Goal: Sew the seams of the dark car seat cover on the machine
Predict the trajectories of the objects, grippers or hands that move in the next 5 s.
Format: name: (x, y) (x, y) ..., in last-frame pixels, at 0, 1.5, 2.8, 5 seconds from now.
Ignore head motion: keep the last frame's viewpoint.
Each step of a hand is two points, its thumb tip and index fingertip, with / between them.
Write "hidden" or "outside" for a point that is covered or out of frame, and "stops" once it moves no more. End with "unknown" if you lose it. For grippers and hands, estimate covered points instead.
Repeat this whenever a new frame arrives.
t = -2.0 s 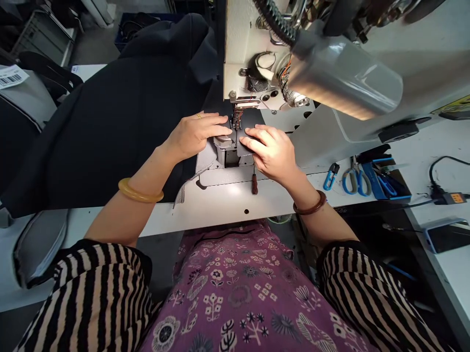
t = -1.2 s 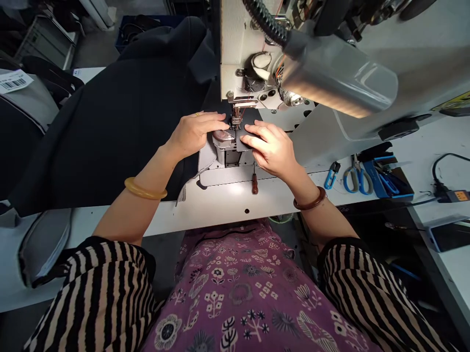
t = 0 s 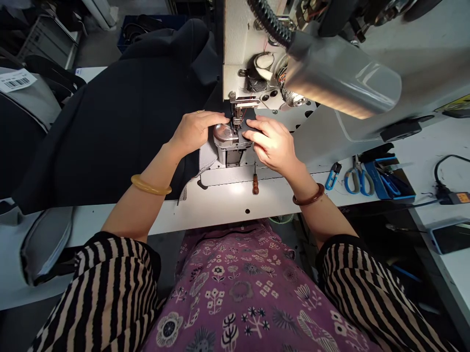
dark car seat cover: (131, 122) (122, 127) (137, 116) hidden
black seat cover with grey backing: (23, 123) (23, 123) (23, 123) (106, 285)
wooden-handled awl: (256, 183) (256, 183) (287, 167) (293, 178)
left hand: (210, 122)/(229, 124) (209, 127)/(229, 121) (122, 149)/(111, 145) (245, 287)/(257, 229)
right hand: (256, 140)/(241, 136) (259, 140)/(246, 136) (285, 181)/(284, 173) unknown

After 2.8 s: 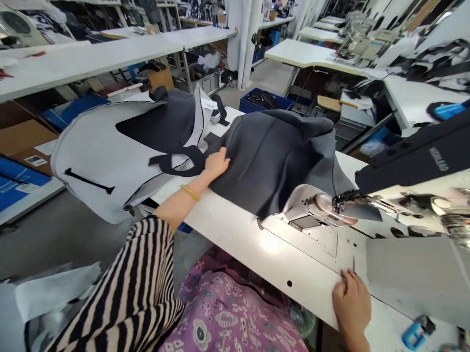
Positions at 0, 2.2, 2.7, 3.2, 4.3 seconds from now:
dark car seat cover: (272, 156) hidden (319, 150) stops
black seat cover with grey backing: (132, 142) (228, 210) (211, 210) (223, 203) (228, 199)
wooden-handled awl: (353, 269) (363, 290) (363, 290) (363, 290) hidden
left hand: (228, 160)/(223, 153) outside/(335, 320) (291, 330)/(301, 350) (324, 221)/(325, 210) (318, 216)/(330, 217)

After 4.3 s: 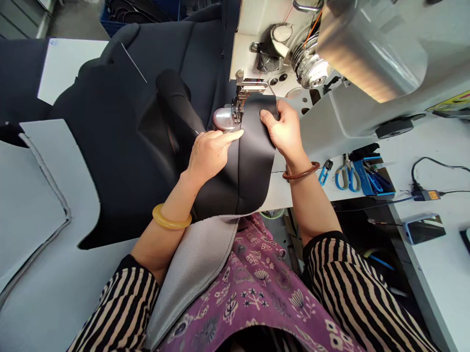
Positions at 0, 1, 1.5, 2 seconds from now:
black seat cover with grey backing: (140, 181) (143, 177) (139, 173) (138, 169)
left hand: (226, 139)/(239, 132) (225, 130)/(238, 123) (224, 130)/(236, 124) (224, 128)/(233, 122)
right hand: (261, 112)/(264, 116) (256, 102)/(253, 103) (255, 102)/(252, 106) (254, 100)/(253, 101)

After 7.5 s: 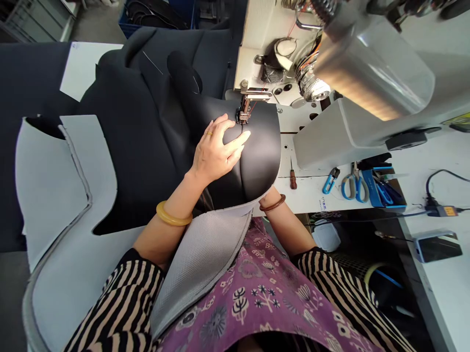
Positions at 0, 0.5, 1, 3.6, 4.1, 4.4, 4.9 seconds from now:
dark car seat cover: (195, 51) (195, 51) (195, 51) (170, 6) (73, 84) outside outside
black seat cover with grey backing: (151, 171) (148, 165) (144, 148) (183, 166) (183, 166) (183, 166) (201, 207)
blue thread snips: (330, 180) (330, 180) (338, 176) hidden (311, 166) (316, 182) (317, 191)
left hand: (237, 144)/(244, 133) (225, 124)/(234, 116) (236, 100)/(245, 99) outside unknown

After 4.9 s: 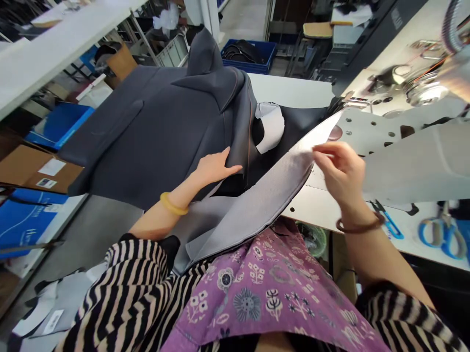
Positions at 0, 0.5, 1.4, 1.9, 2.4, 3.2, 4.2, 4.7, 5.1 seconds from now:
dark car seat cover: (165, 122) (166, 118) (173, 125) (165, 127) (164, 130) (163, 135) stops
black seat cover with grey backing: (261, 191) (266, 154) stops
left hand: (237, 166)/(229, 150) (196, 158)/(199, 153) (216, 175)/(217, 163) (236, 159)/(236, 149) (224, 158)/(230, 155) (218, 155)/(218, 151) (230, 145)/(223, 152) (229, 144)/(221, 152) (226, 145)/(218, 150)
right hand: (313, 152)/(313, 150) (238, 102)/(233, 122) (252, 122)/(259, 133) (238, 122)/(245, 130) (234, 143)/(243, 145) (239, 156)/(232, 156) (234, 139)/(243, 145) (227, 148)/(238, 152) (237, 141)/(245, 144)

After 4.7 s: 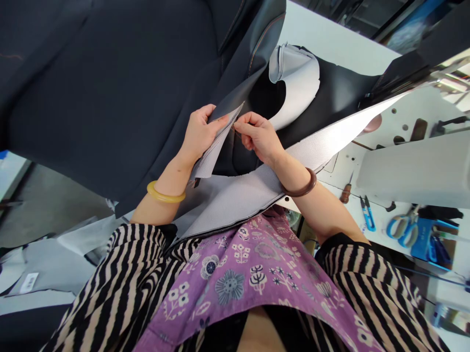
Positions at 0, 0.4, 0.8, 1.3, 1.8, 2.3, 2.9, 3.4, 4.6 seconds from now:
dark car seat cover: (128, 88) (123, 88) (128, 89) (137, 98) (132, 102) (103, 88) (104, 65) (117, 61) (107, 26)
left hand: (231, 115)/(217, 124) (225, 114)/(214, 122) (226, 113)/(215, 121) (236, 157)/(244, 136) (234, 155)/(244, 136) (230, 144)/(226, 147) (173, 117)/(174, 104) (195, 118)/(203, 101) (192, 66)/(179, 76)
right hand: (227, 120)/(242, 128) (243, 112)/(254, 119) (232, 124)/(244, 128) (228, 121)/(242, 134) (233, 125)/(239, 136) (244, 98)/(252, 109) (202, 105)/(208, 104) (211, 111)/(209, 115) (199, 77)/(207, 84)

